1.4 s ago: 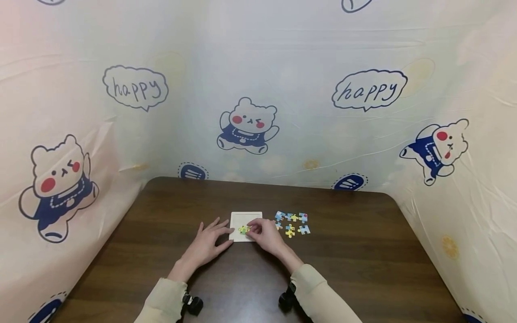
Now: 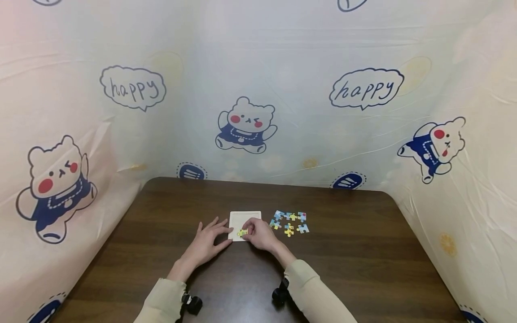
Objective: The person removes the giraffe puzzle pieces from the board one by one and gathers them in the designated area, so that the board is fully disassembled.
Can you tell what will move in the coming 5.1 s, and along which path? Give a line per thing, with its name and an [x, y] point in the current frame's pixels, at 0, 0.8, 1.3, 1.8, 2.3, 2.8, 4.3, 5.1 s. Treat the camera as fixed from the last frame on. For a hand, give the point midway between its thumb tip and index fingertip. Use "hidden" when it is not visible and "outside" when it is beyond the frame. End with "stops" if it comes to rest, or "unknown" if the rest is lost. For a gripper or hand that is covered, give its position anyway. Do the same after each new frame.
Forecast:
yellow and green puzzle piece: [243, 232] [244, 232] [244, 232] [245, 232] [244, 232] [245, 229] [282, 231] [293, 241]
right hand: [235, 234] [236, 234] [237, 234] [238, 234] [237, 234] [237, 231] [276, 232] [286, 244]

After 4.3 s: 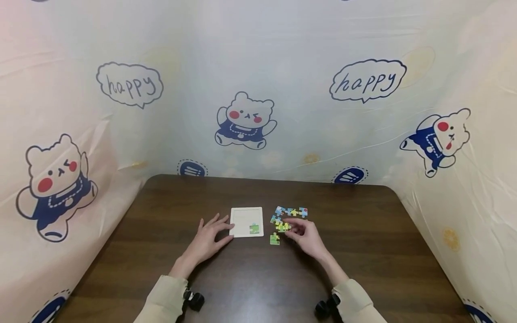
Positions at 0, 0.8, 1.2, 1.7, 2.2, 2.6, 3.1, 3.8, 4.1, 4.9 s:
yellow and green puzzle piece: [283, 227] [294, 238] stops
right hand: [277, 229] [287, 240] [287, 240] [280, 233] [251, 227] [246, 227] stops

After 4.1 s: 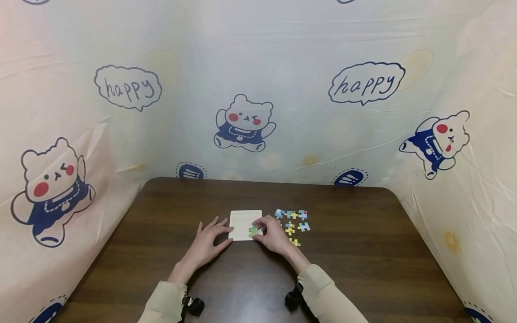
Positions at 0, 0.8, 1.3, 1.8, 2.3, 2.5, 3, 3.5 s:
green corner puzzle piece: [254, 231] [252, 230] [256, 228] [272, 229] [297, 234] [302, 237] [309, 242] [308, 244]
right hand: [245, 232] [243, 232] [247, 230] [263, 229] [288, 236] [293, 238] [300, 243] [300, 245]

